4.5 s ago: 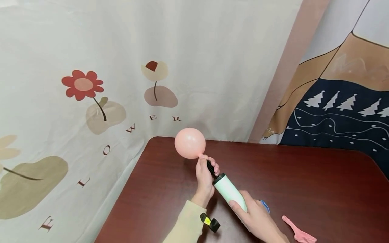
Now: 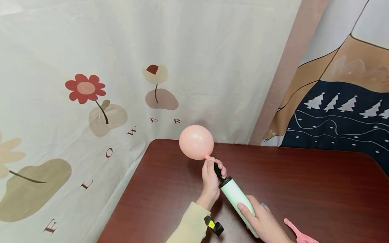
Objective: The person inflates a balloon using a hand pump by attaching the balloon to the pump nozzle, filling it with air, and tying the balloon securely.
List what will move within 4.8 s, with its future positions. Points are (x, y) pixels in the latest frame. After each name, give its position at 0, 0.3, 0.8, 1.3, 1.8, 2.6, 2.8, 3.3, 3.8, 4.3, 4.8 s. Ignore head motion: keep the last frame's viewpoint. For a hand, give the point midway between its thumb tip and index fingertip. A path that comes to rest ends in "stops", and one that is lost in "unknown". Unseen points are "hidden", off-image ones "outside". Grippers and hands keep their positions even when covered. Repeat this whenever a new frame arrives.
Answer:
inflated pink balloon: (196, 142) (190, 138) (172, 139) (191, 143) (194, 143) (176, 137) (175, 138) (173, 140) (180, 141) (186, 142) (190, 142)
mint green hand pump: (237, 198) (237, 198) (244, 212) (234, 197) (234, 197) (235, 203) (238, 203) (256, 200) (291, 190) (316, 186) (319, 189)
left hand: (210, 161) (201, 155) (185, 152) (203, 159) (203, 159) (187, 152) (187, 151) (186, 154) (191, 157) (196, 159) (200, 161)
right hand: (235, 202) (236, 204) (245, 219) (232, 202) (232, 202) (235, 209) (238, 210) (257, 206) (293, 197) (322, 196) (325, 199)

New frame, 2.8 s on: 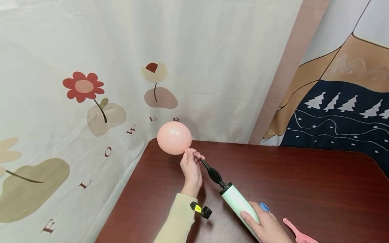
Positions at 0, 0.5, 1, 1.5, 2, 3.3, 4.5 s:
inflated pink balloon: (174, 138) (172, 139) (179, 140) (185, 142) (190, 142) (205, 142) (232, 151)
mint green hand pump: (238, 203) (256, 200) (290, 190) (316, 186) (319, 189) (322, 192) (322, 192)
left hand: (186, 150) (185, 154) (191, 157) (196, 159) (199, 160) (212, 164) (233, 183)
right hand: (238, 210) (257, 206) (293, 196) (321, 195) (324, 198) (285, 185) (226, 179)

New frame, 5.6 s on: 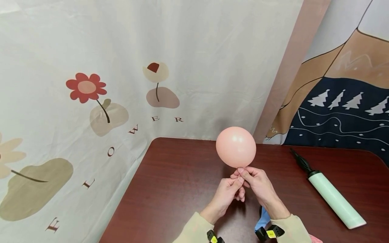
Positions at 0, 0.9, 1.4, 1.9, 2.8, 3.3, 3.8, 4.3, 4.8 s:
inflated pink balloon: (236, 147) (225, 158) (218, 164) (212, 175) (203, 167) (201, 162) (205, 164) (201, 167) (215, 186)
left hand: (240, 185) (240, 180) (240, 182) (233, 186) (221, 171) (218, 162) (221, 167) (218, 169) (229, 183)
right hand: (231, 173) (233, 181) (228, 181) (228, 188) (239, 180) (247, 178) (248, 179) (253, 178) (265, 161)

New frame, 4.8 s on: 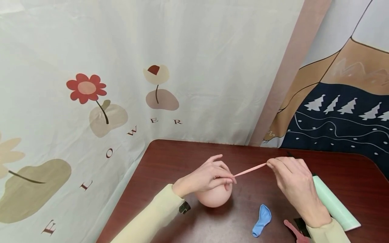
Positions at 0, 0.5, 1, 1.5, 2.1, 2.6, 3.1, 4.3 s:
inflated pink balloon: (214, 188) (222, 210) (226, 200) (226, 184) (224, 175) (226, 170) (228, 182) (226, 205)
left hand: (228, 185) (236, 190) (231, 167) (229, 157) (237, 164) (238, 166) (236, 175) (233, 184)
right hand: (263, 164) (249, 159) (240, 163) (236, 171) (234, 175) (234, 176) (235, 177) (234, 181)

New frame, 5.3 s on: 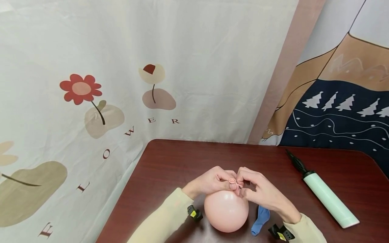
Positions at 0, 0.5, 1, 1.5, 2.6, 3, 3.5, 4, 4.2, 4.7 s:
inflated pink balloon: (226, 209) (230, 207) (231, 199) (228, 197) (227, 199) (226, 203) (224, 196) (224, 197) (226, 194) (226, 193)
left hand: (232, 191) (234, 186) (233, 181) (235, 183) (231, 181) (232, 182) (229, 179) (230, 178) (231, 176) (229, 174)
right hand: (237, 190) (237, 189) (238, 183) (240, 178) (236, 185) (234, 187) (231, 183) (235, 182) (236, 181) (233, 178)

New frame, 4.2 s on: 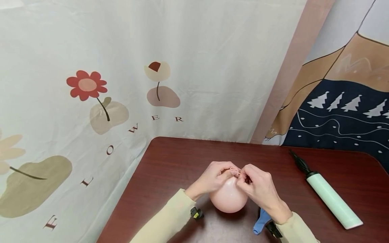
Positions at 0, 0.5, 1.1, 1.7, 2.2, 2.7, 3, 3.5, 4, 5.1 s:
inflated pink balloon: (229, 192) (229, 192) (228, 188) (226, 200) (225, 201) (220, 203) (221, 205) (221, 204) (221, 199) (235, 197)
left hand: (234, 174) (232, 173) (232, 174) (232, 175) (230, 174) (226, 179) (226, 178) (229, 182) (228, 183) (229, 167)
right hand: (239, 180) (236, 177) (235, 169) (231, 167) (230, 166) (228, 169) (227, 169) (229, 172) (232, 175) (234, 168)

